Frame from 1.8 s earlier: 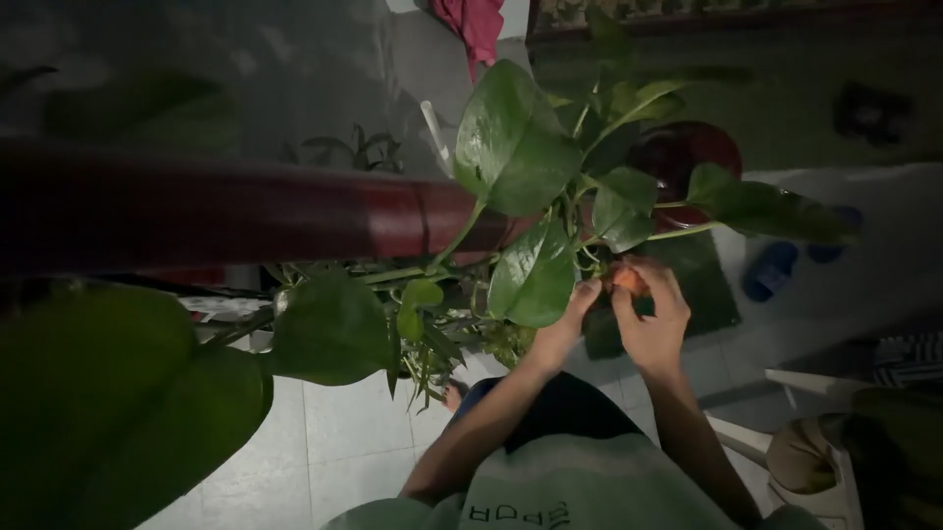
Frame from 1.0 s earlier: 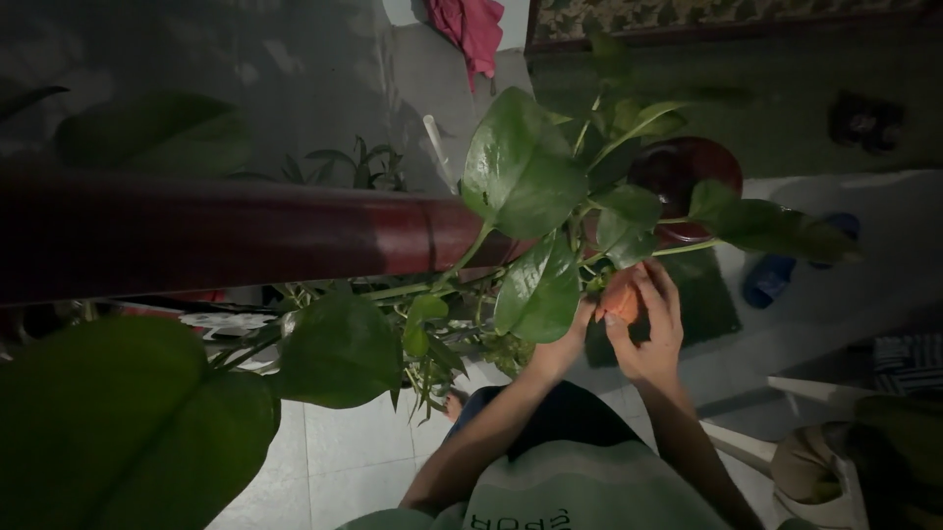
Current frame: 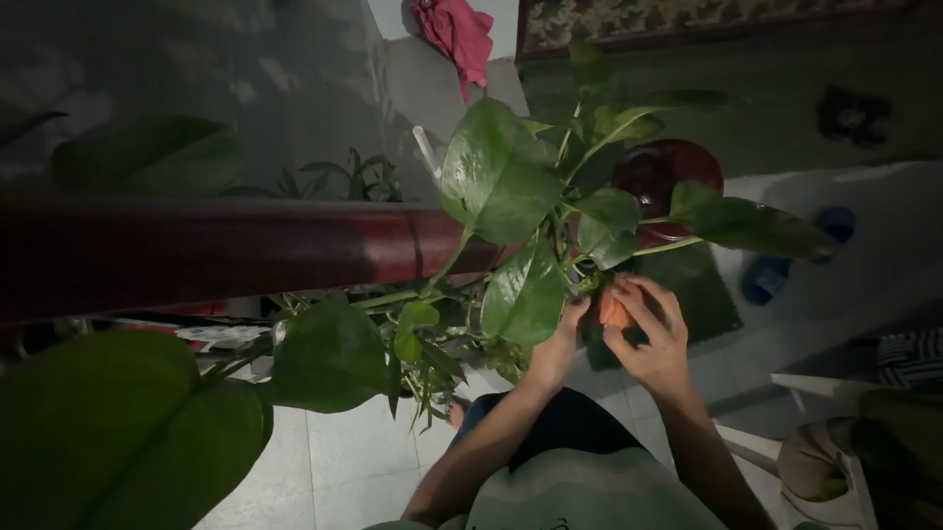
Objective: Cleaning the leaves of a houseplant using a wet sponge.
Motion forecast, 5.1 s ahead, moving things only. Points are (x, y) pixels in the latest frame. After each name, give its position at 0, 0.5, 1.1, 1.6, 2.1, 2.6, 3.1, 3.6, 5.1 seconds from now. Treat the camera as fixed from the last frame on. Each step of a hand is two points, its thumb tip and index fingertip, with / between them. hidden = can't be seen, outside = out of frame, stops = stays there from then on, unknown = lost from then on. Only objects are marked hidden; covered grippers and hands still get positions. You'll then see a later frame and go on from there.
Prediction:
orange sponge: (616, 306) (612, 297) (608, 295) (604, 317) (598, 297) (605, 311) (602, 296) (628, 297) (621, 295)
right hand: (611, 324)/(617, 290) (603, 314)/(625, 278) (602, 311)/(619, 272) (600, 331)/(615, 300) (592, 319)/(607, 279) (606, 330)/(607, 294) (597, 322)/(600, 284) (619, 310)/(643, 274) (609, 314)/(636, 277)

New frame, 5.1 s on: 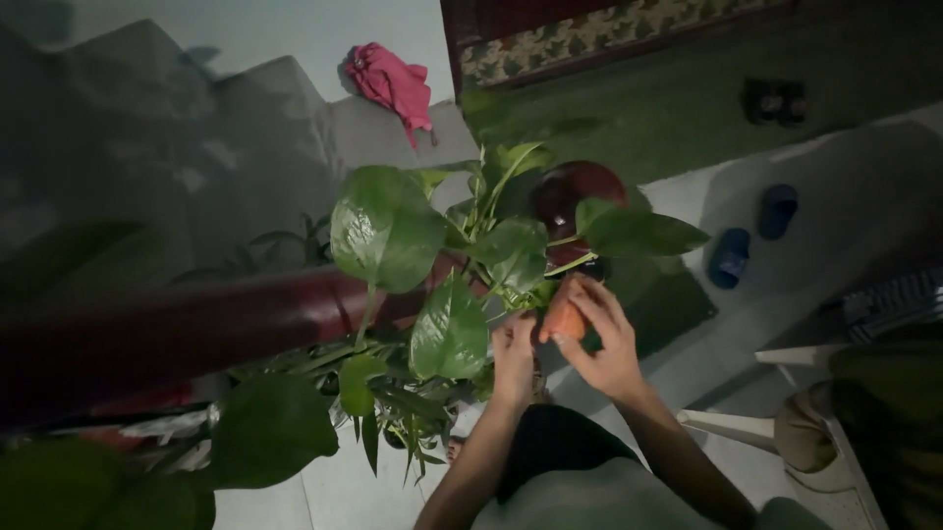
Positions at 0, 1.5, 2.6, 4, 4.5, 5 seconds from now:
orange sponge: (564, 314) (412, 419) (335, 508) (454, 334) (560, 318) (544, 323)
left hand: (530, 317)/(538, 322) (225, 467)/(240, 438) (316, 474)/(270, 430) (429, 461)/(441, 432) (445, 472)/(445, 404) (470, 421)/(434, 323)
right hand: (558, 334)/(573, 294) (411, 450)/(402, 422) outside/(316, 467) (465, 361)/(476, 255) (588, 324)/(583, 248) (569, 331)/(568, 276)

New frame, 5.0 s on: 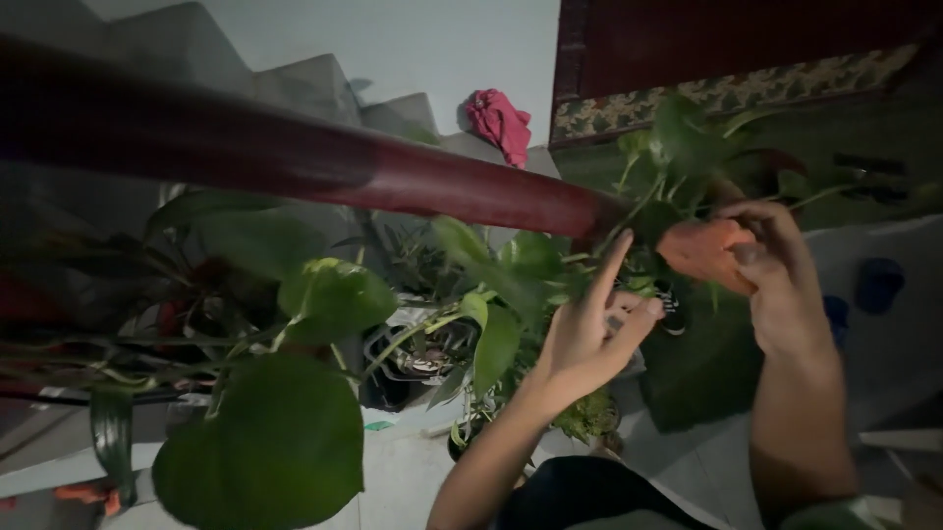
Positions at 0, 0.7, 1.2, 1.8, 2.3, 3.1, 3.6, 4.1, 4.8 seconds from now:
orange sponge: (707, 252) (747, 252) (703, 130) (701, 159) (684, 166) (649, 166) (648, 173) (645, 199) (668, 185)
left hand: (653, 311)/(620, 232) (656, 297)/(643, 238) (672, 203)/(616, 141) (646, 176)/(646, 132) (631, 183)/(639, 148) (609, 169)/(601, 125) (598, 189)/(612, 179) (597, 181)/(604, 152) (596, 183)/(608, 162)
right hand: (741, 248)/(730, 215) (796, 268)/(778, 212) (700, 155)/(726, 75) (683, 199)/(713, 110) (659, 214)/(693, 131) (626, 220)/(650, 144) (634, 221)/(647, 150) (628, 243)/(632, 178) (659, 222)/(663, 155)

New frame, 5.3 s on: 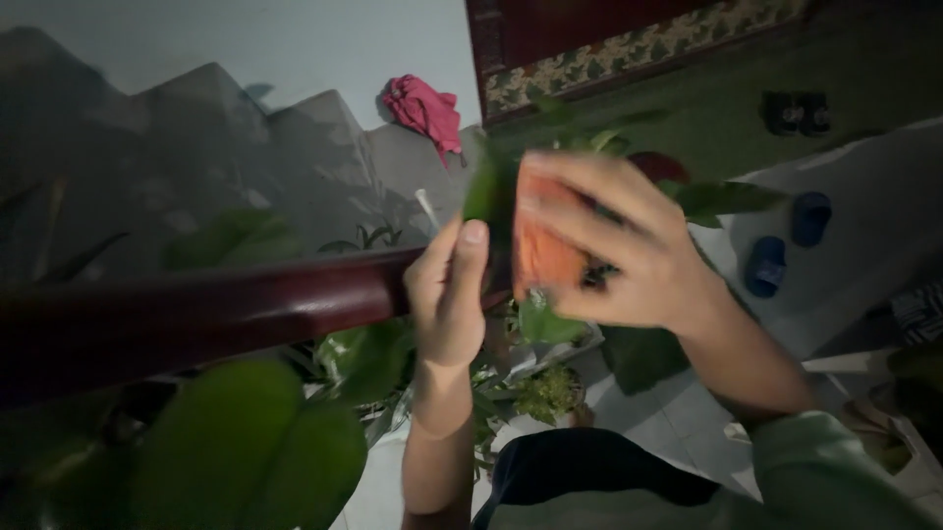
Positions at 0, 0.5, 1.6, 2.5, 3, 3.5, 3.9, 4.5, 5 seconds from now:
orange sponge: (548, 228) (731, 125) (605, 155) (741, 141) (735, 174) (680, 250) (751, 240) (649, 222) (649, 245)
left hand: (473, 227)/(487, 191) (466, 256)/(460, 207) (604, 280)/(610, 239) (630, 293)/(635, 275) (643, 250)/(656, 242) (633, 235)/(647, 228) (640, 242)/(652, 234) (622, 295)/(553, 240) (594, 289)/(577, 266)
right hand: (550, 272)/(533, 204) (712, 160)/(757, 74) (609, 155)/(581, 131) (741, 163)/(737, 125) (755, 198)/(765, 147) (670, 258)/(679, 221) (737, 239)/(752, 220) (639, 247)/(661, 189) (645, 265)/(658, 205)

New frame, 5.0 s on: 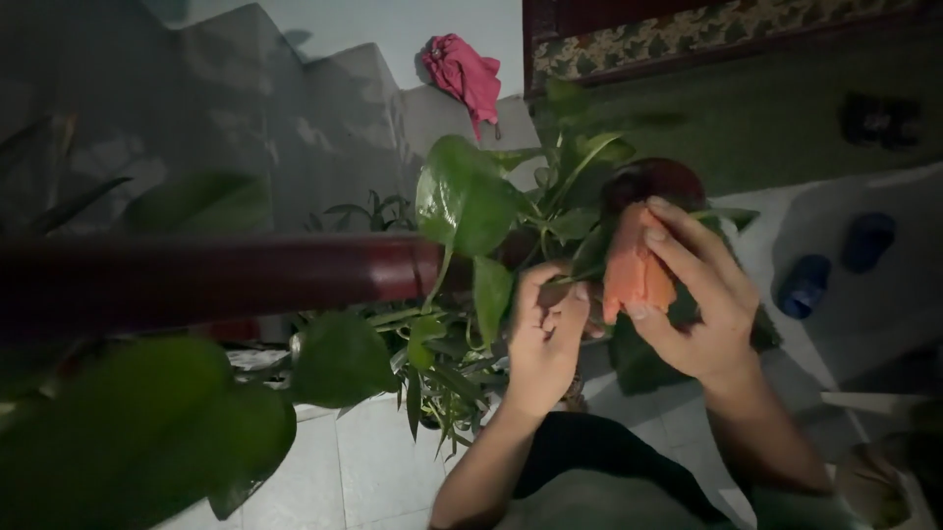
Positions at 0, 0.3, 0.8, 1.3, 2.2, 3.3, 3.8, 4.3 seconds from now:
orange sponge: (638, 265) (630, 277) (618, 276) (658, 274) (637, 269) (585, 267) (580, 288) (700, 340)
left hand: (580, 297)/(569, 270) (578, 300)/(581, 281) (571, 303)/(592, 316) (585, 297)/(598, 280) (570, 298)/(576, 290) (558, 335)/(526, 276) (534, 311)/(540, 260) (576, 390)/(603, 364)
right hand: (631, 285)/(655, 225) (614, 309)/(640, 242) (595, 299)/(619, 237) (637, 272)/(676, 231) (619, 281)/(658, 220) (583, 282)/(576, 217) (572, 319)/(562, 242) (669, 349)/(701, 290)

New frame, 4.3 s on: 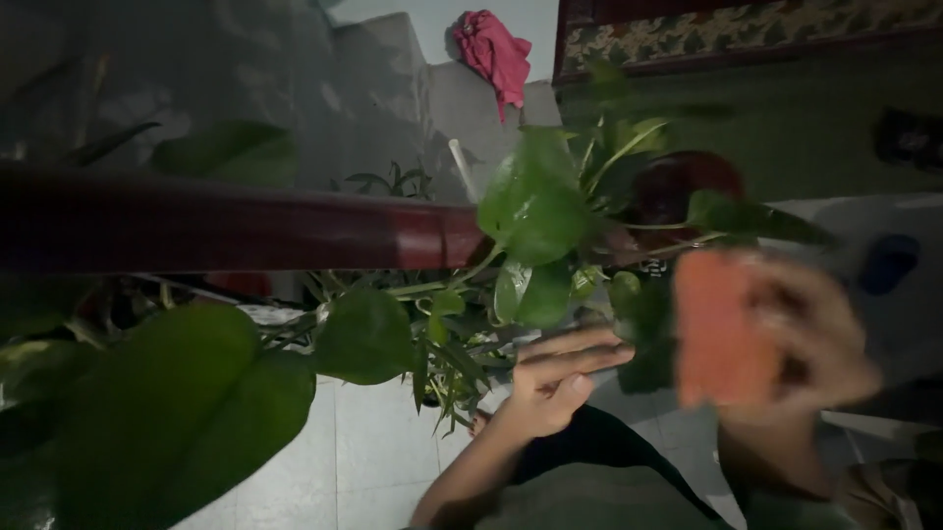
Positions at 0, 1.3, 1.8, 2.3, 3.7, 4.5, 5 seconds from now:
orange sponge: (725, 330) (515, 363) (482, 340) (480, 356) (482, 332) (480, 355) (478, 354)
left hand: (587, 375)/(615, 352) (477, 335)/(485, 343) (468, 350)/(476, 322) (463, 341)/(480, 320) (457, 353)/(475, 322) (443, 352)/(470, 312) (453, 349)/(460, 316)
right hand: (692, 337)/(731, 280) (496, 390)/(520, 345) (494, 345)/(477, 328) (480, 347)/(479, 324) (476, 356)/(478, 318) (484, 357)/(485, 333) (471, 369)/(484, 334)

